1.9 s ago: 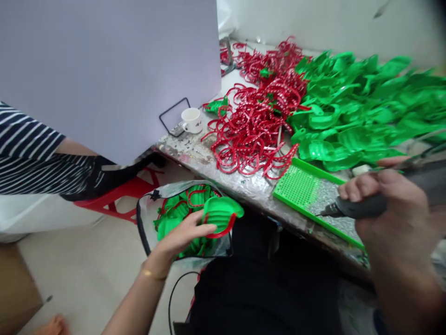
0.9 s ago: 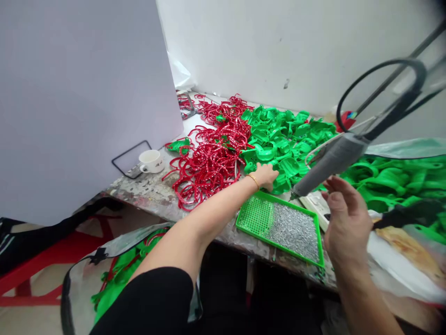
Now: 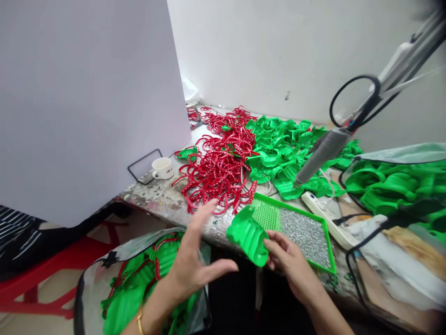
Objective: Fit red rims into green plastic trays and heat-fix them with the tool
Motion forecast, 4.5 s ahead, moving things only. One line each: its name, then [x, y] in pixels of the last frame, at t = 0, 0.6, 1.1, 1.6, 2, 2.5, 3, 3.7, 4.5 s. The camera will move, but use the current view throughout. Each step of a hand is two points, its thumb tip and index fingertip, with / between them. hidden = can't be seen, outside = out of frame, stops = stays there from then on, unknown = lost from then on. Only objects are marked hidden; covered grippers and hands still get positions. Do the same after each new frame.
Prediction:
green plastic tray: [248, 236] [217, 241] [206, 238] [216, 238] [236, 237] [240, 242] [241, 243] [240, 244] [237, 248]
red U-shaped toothed rim: hidden hidden [236, 207] [233, 220] [237, 251] [243, 256] [246, 257] [246, 259] [244, 260]
left hand: [235, 263]/[219, 208] [212, 242]/[225, 233] [199, 233]/[213, 230] [205, 229]/[226, 227] [223, 235]/[241, 228] [235, 247]/[245, 237] [233, 252]/[245, 239] [226, 253]/[245, 240] [248, 277]/[243, 241]
right hand: [263, 238]/[260, 237] [227, 253]/[227, 262] [239, 214]/[237, 218] [241, 225]/[236, 223] [257, 247]/[258, 236] [256, 245]/[260, 240] [255, 247]/[256, 245] [256, 248]/[256, 246] [253, 252]/[254, 250]

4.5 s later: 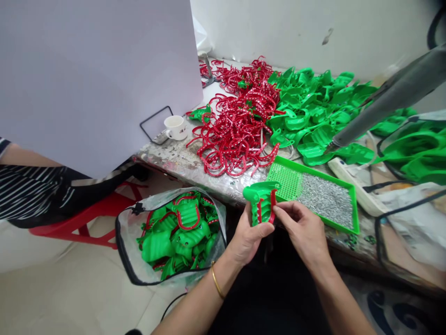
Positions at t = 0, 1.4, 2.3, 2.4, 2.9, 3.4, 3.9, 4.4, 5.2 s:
grey electric screwdriver tool: [390, 96] [390, 96] [335, 124] [318, 131] [303, 138] [303, 138] [357, 130] [362, 162] [360, 171]
green plastic tray: [261, 202] [266, 214] [271, 216] stops
red U-shaped toothed rim: [266, 214] [266, 225] [272, 227] stops
left hand: [274, 226]/[266, 197] [260, 211]/[279, 208] [265, 212]/[287, 212] [265, 212]/[286, 212] [264, 213]/[286, 212] [264, 213]/[285, 212] [264, 213]/[286, 211] [266, 212]/[286, 211] [268, 214]/[287, 210]
right hand: [275, 208]/[275, 207] [339, 175]/[360, 164] [298, 135]/[298, 132] [289, 141]/[289, 138] [278, 146]/[279, 144] [278, 147]/[279, 145] [304, 146]/[307, 142] [307, 172]/[309, 167] [304, 181]/[309, 175]

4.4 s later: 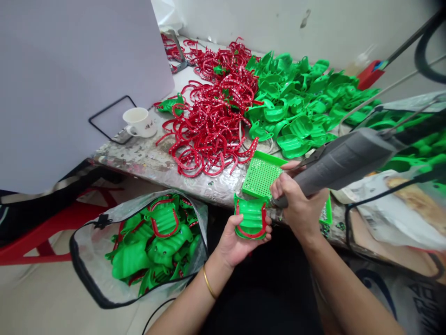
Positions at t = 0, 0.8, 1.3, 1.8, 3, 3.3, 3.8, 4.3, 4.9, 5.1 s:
grey electric screwdriver tool: [336, 166] [333, 175] [294, 135] [278, 139] [281, 135] [306, 127] [285, 158] [275, 165] [306, 134] [290, 134]
right hand: [282, 174]/[284, 167] [280, 183]/[284, 177] [263, 144]/[264, 140] [253, 148]/[255, 144] [255, 146]/[256, 142] [263, 145]/[265, 138] [244, 172]/[245, 165] [241, 177]/[244, 171] [260, 152]/[263, 145] [259, 147]/[260, 143]

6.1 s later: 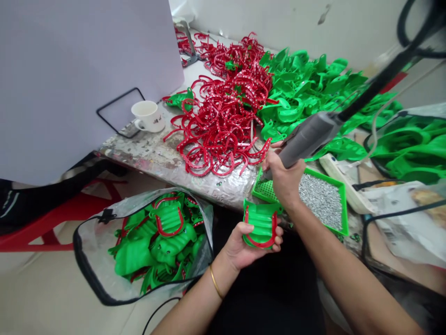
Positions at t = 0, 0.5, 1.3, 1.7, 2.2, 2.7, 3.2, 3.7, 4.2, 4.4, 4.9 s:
grey electric screwdriver tool: [303, 142] [373, 190] [369, 221] [366, 236] [383, 215] outside outside stops
green plastic tray: [260, 224] [262, 222] [261, 221] [262, 222] [261, 221] [249, 225] [252, 237] [244, 240] [152, 244] [140, 234] [140, 234]
red U-shaped toothed rim: [261, 238] [262, 234] [261, 234] [261, 235] [261, 232] [250, 229] [251, 237] [246, 241] [158, 254] [145, 242] [145, 242]
left hand: [254, 227]/[279, 220] [256, 226]/[278, 221] [259, 228]/[269, 220] [259, 228]/[270, 219] [256, 224]/[271, 215] [240, 224]/[266, 219] [250, 230]/[270, 232] [240, 241]/[259, 242] [147, 258]/[153, 251] [130, 256]/[130, 243] [263, 153]/[264, 139]
right hand: [270, 151]/[272, 146] [297, 191]/[307, 181] [289, 221]/[295, 210] [286, 228]/[295, 221] [296, 217]/[305, 206] [368, 181]/[399, 150] [270, 262]/[264, 256] [281, 270]/[276, 265] [283, 273]/[277, 262] [281, 269]/[276, 261] [306, 226]/[302, 224]

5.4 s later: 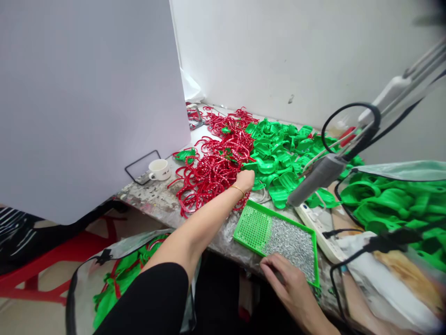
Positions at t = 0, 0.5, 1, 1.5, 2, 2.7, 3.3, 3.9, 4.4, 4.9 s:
green plastic tray: [256, 182] [251, 214] [241, 278] [203, 231] [203, 230] [224, 221] [228, 230] [229, 232] stops
red U-shaped toothed rim: hidden hidden hidden [236, 197] [237, 193] [227, 219] [234, 235] [235, 243] [235, 247] [234, 244]
left hand: [257, 178]/[254, 174] [248, 231]/[245, 214] [233, 247]/[260, 286] [190, 229]/[209, 226] [195, 225]/[213, 223] [220, 222]/[229, 214] [218, 227]/[234, 224] [216, 244]/[236, 225] [221, 249]/[239, 229] [238, 257]/[240, 231]
right hand: [266, 269]/[262, 272] [261, 222]/[261, 214] [246, 258]/[233, 253] [237, 201]/[237, 200] [245, 190]/[244, 192] [239, 218]/[240, 203] [241, 217]/[237, 217] [247, 230]/[246, 232] [245, 233]/[245, 235] [245, 236]/[245, 239]

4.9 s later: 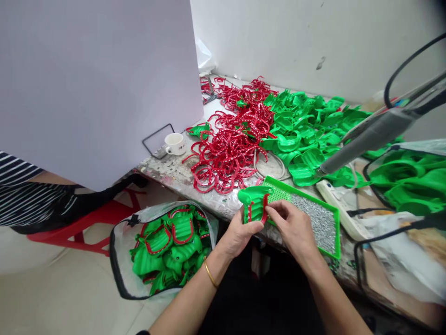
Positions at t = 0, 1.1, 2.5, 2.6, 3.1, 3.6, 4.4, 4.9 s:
grey electric screwdriver tool: [367, 140] [367, 140] [292, 183] [292, 183] [297, 183] [318, 198] [311, 209] [297, 175]
green plastic tray: [254, 204] [257, 242] [253, 233] stops
red U-shaped toothed rim: [257, 213] [257, 257] [252, 245] stops
left hand: [264, 224]/[264, 201] [253, 245]/[272, 239] [246, 233]/[270, 234] stops
right hand: [268, 207]/[267, 210] [340, 173]/[368, 161] [269, 186]/[272, 183] [269, 186]/[272, 183] [272, 184]/[276, 181] [281, 200]/[285, 196] [277, 209]/[281, 206] [272, 179]/[274, 175]

